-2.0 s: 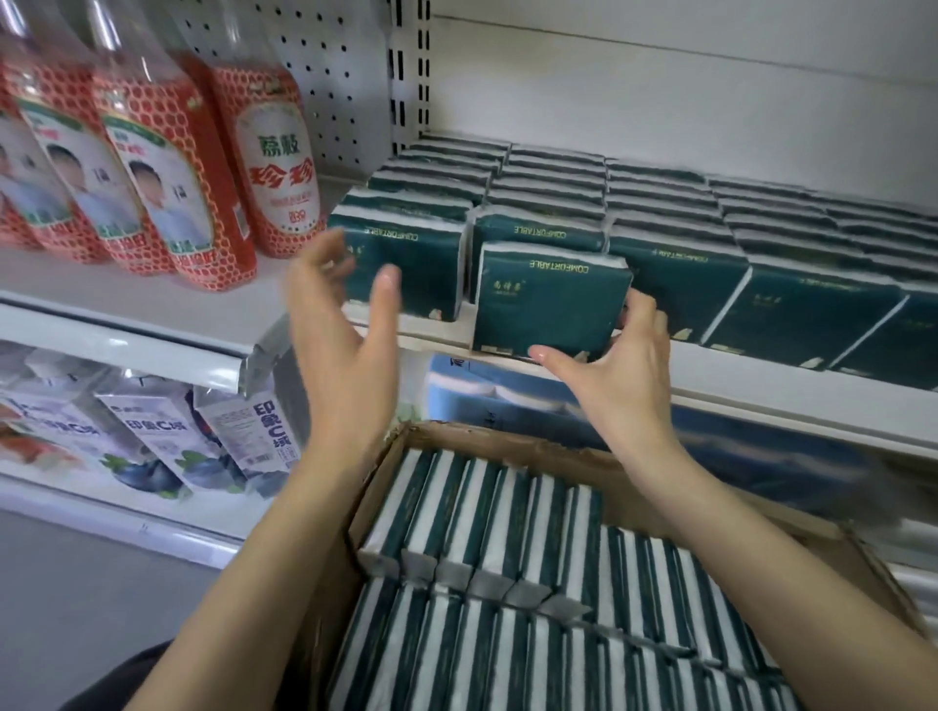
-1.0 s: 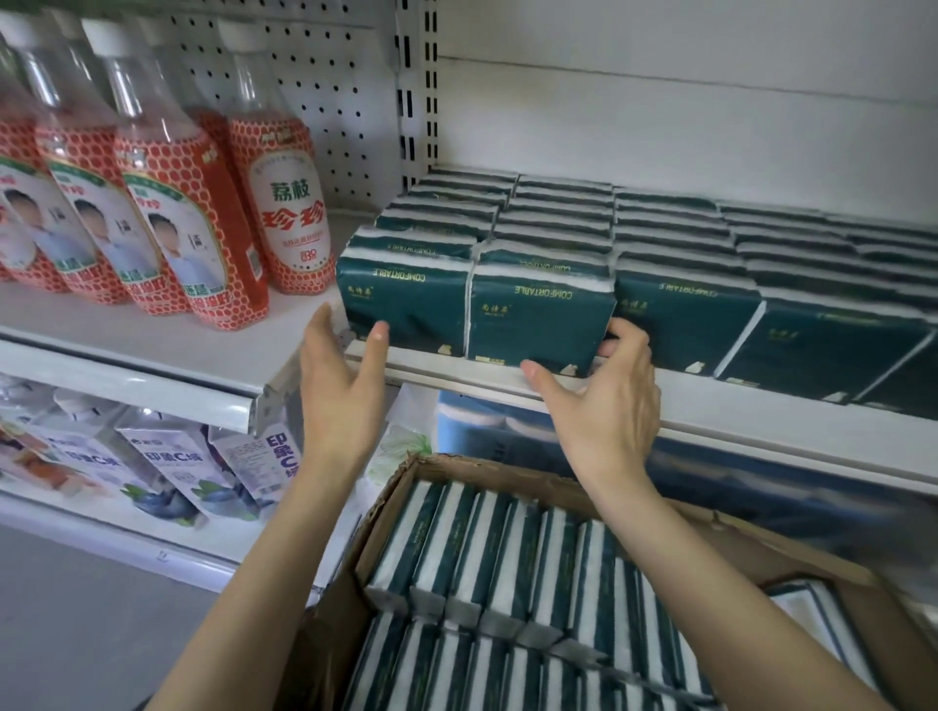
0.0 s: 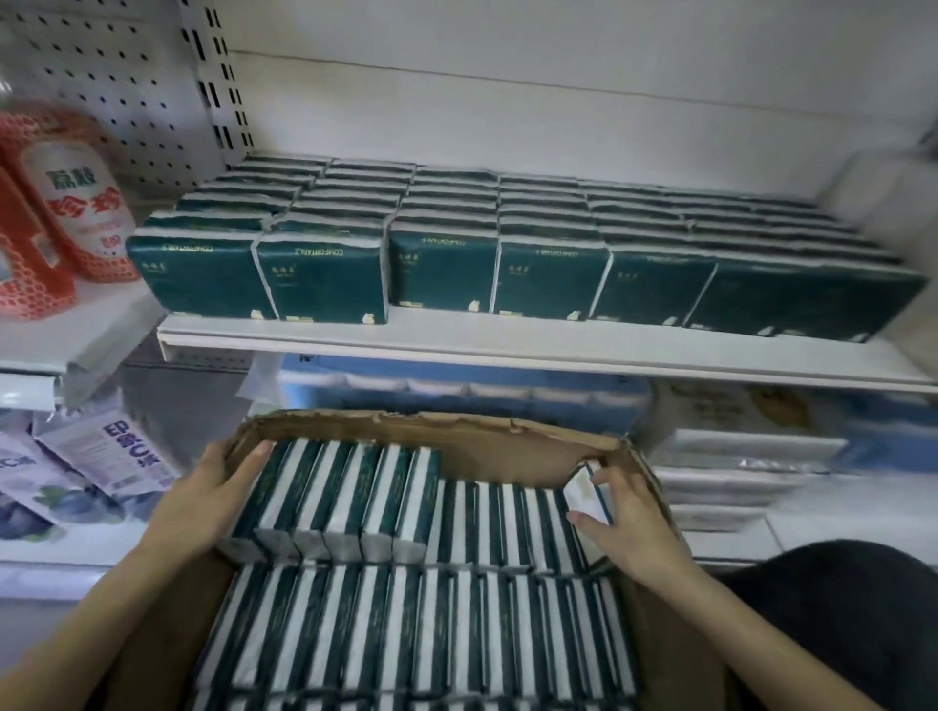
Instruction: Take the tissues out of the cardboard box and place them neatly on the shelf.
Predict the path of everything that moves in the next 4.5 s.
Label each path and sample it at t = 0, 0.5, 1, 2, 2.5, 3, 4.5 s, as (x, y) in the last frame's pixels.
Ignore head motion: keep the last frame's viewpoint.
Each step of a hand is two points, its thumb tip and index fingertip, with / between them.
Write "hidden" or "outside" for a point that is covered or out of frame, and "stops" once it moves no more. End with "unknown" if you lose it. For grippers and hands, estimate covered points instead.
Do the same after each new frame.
green and white tissue pack: (588, 509) (583, 507) (528, 525) (444, 539) (456, 548) (440, 316) (444, 284)
left hand: (269, 440)/(242, 456) (251, 458)/(242, 445) (260, 453)/(241, 445) (262, 466)/(239, 438) (288, 463)/(283, 433) (374, 377)/(379, 318) (360, 293)/(317, 237)
right hand: (570, 510)/(589, 479) (578, 511)/(605, 492) (540, 510)/(550, 505) (448, 500)/(465, 491) (480, 499)/(493, 516) (515, 283)/(515, 306) (422, 408)/(441, 389)

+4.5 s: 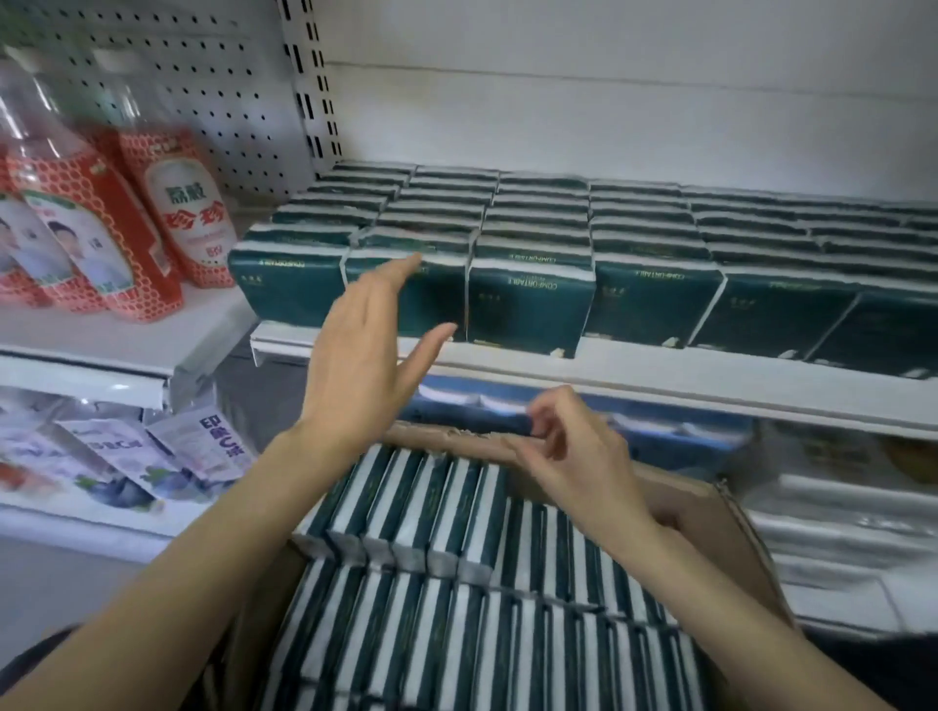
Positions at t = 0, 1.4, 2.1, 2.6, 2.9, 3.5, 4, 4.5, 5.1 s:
green and white tissue pack: (485, 522) (507, 565) (616, 458) (722, 354) (693, 342) (665, 329) (646, 317) (653, 320) (653, 320)
green and white tissue pack: (453, 516) (453, 516) (453, 516) (453, 516) (453, 516) (453, 516) (453, 516) (453, 516) (472, 520)
left hand: (449, 318)/(408, 257) (378, 548)/(310, 503) (581, 498)/(551, 436) (711, 358)/(661, 304) (680, 338)/(644, 265) (626, 341)/(602, 228) (610, 311)/(593, 228) (526, 322)/(508, 298) (364, 507)/(314, 471)
right hand: (502, 437)/(525, 420) (514, 532)/(536, 524) (667, 403)/(677, 431) (721, 364)/(782, 335) (688, 368)/(762, 338) (648, 360)/(735, 315) (660, 351)/(713, 307) (596, 436)/(604, 404) (442, 505)/(466, 444)

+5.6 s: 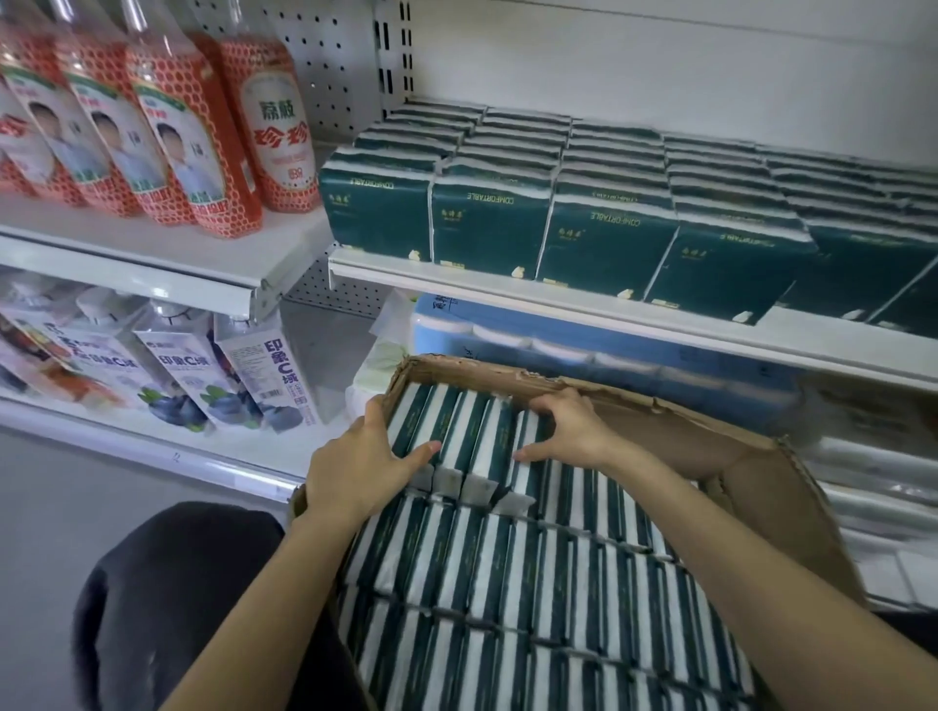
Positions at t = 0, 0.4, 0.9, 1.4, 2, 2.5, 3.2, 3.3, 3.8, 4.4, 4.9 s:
green and white tissue pack: (523, 462) (524, 469) (525, 485) (765, 359) outside (849, 285) (856, 289) stops
green and white tissue pack: (488, 450) (488, 450) (488, 450) (488, 450) (488, 450) (488, 450) (488, 450) (488, 450) (488, 448) (484, 480) (496, 513)
left hand: (436, 435)/(384, 408) (436, 432)/(387, 405) (428, 427)/(393, 392) (766, 388)/(698, 317) outside/(932, 169) (799, 284)/(783, 187) (670, 308)/(636, 263) (578, 360)/(538, 322) (421, 430)/(368, 435) (424, 414)/(380, 426) (446, 429)/(413, 406)
right hand: (510, 451)/(527, 400) (518, 454)/(525, 415) (528, 432)/(540, 442) (826, 319)/(825, 340) outside (858, 294)/(933, 235) (762, 341)/(790, 297) (666, 397)/(670, 356) (487, 436)/(504, 382) (480, 448)/(493, 430) (518, 479)/(539, 482)

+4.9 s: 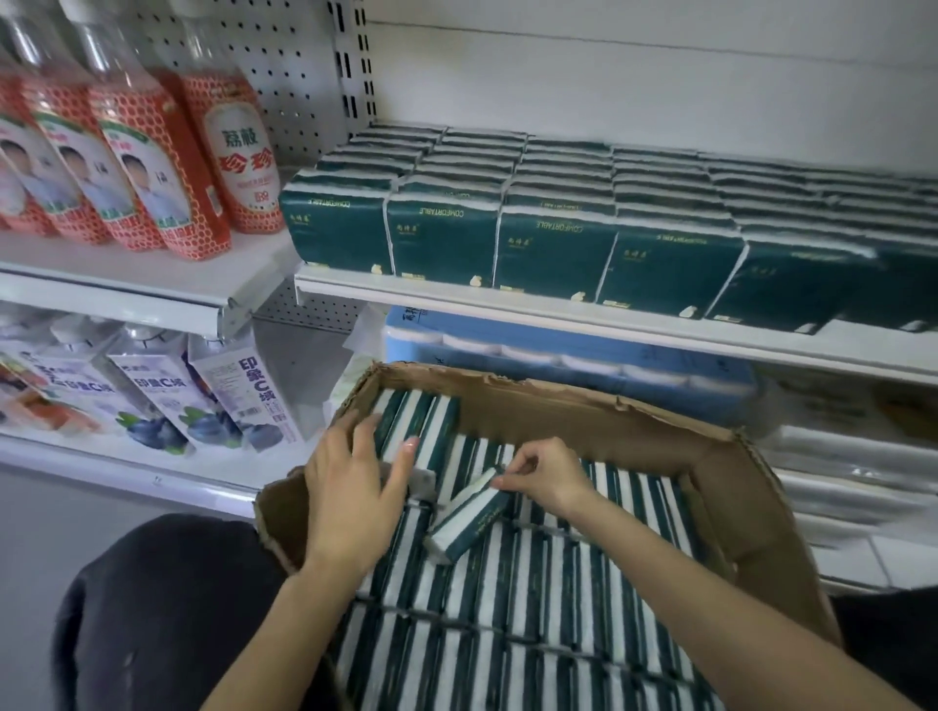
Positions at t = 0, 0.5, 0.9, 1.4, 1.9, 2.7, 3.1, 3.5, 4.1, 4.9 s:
green and white tissue pack: (469, 516) (640, 410) outside outside (924, 300) stops
green and white tissue pack: (434, 446) (434, 446) (434, 446) (434, 446) (434, 446) (434, 446) (434, 446) (434, 446) (430, 447) (415, 518)
left hand: (408, 433)/(380, 414) (630, 452)/(591, 385) outside/(887, 271) outside/(901, 218) (857, 296)/(783, 277) (737, 314)/(699, 317) (484, 358)/(474, 365) (345, 406)/(329, 374) (396, 415)/(366, 389) (395, 424)/(366, 389)
right hand: (488, 481)/(507, 483) (676, 382)/(693, 399) (922, 340)/outside outside (923, 304)/outside (866, 294)/(930, 228) (638, 325)/(662, 276) (433, 434)/(444, 380) (413, 437)/(446, 386) (442, 483)/(455, 487)

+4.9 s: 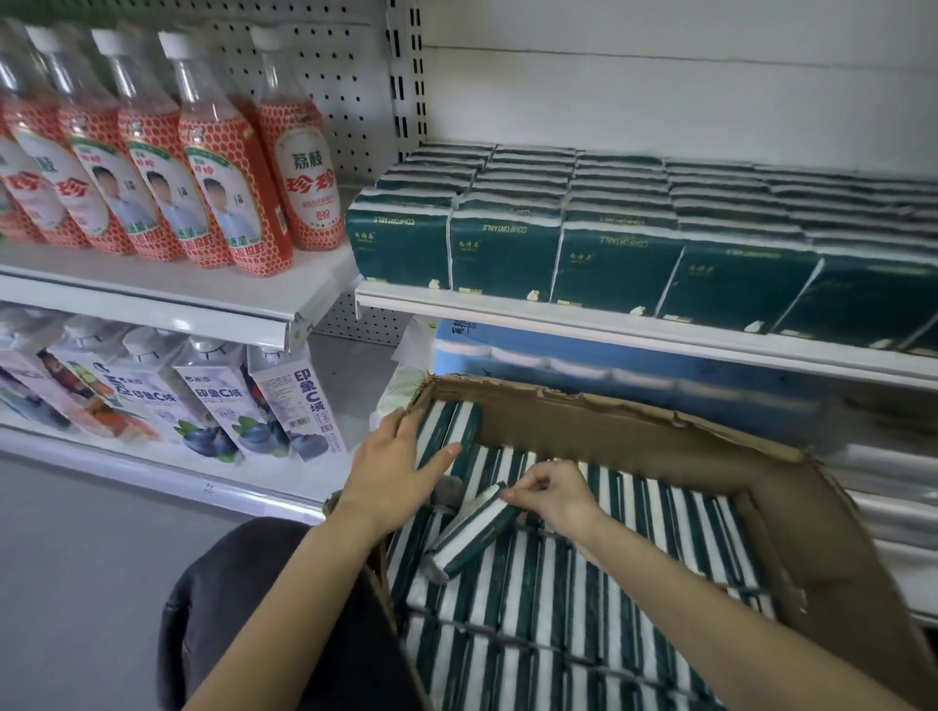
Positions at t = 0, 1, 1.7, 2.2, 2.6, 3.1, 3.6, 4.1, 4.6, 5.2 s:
green and white tissue pack: (471, 532) outside outside outside outside outside outside hidden hidden hidden
green and white tissue pack: (459, 447) (459, 447) (459, 447) (459, 447) (459, 447) (459, 447) (459, 447) (459, 447) (459, 459) (458, 471)
left hand: (456, 438)/(423, 402) outside outside/(873, 219) (881, 273)/(832, 205) (883, 273)/(831, 198) (886, 290)/(758, 216) (560, 378)/(516, 315) (419, 426)/(392, 408) (440, 408)/(433, 413) (434, 393)/(435, 391)
right hand: (498, 497)/(512, 502) outside outside outside outside outside (682, 410)/(637, 312) (467, 447)/(468, 393) (443, 458)/(461, 414) (471, 433)/(484, 433)

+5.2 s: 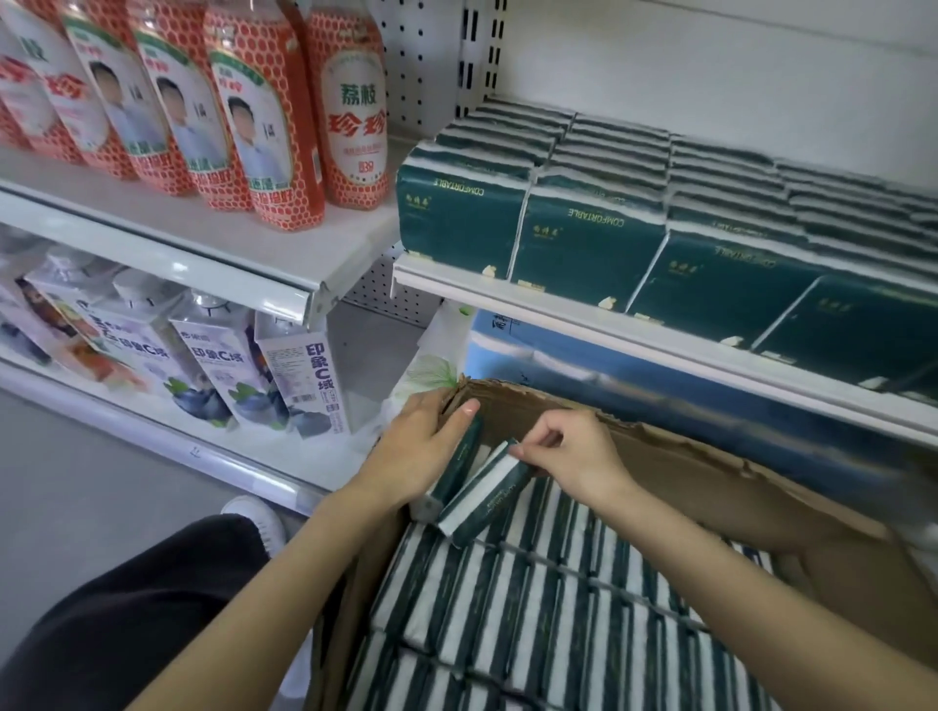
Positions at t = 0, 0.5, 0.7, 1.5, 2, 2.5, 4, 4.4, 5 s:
green and white tissue pack: (485, 493) (552, 312) (578, 193) (546, 32) (535, 72) (547, 46) (533, 75) (533, 75) hidden
left hand: (472, 400)/(469, 393) (464, 330)/(448, 255) (546, 178)/(502, 96) outside (536, 21)/(509, 28) (532, 6)/(487, 2) (339, 403)/(333, 376) (310, 438)/(303, 420) (297, 480)/(271, 483)
right hand: (505, 450)/(524, 455) (639, 263)/(641, 285) (676, 146)/(675, 158) (561, 32)/outside (560, 64)/(577, 23) (581, 14)/outside (449, 330)/(455, 273) (336, 399)/(345, 363) (351, 441)/(355, 408)

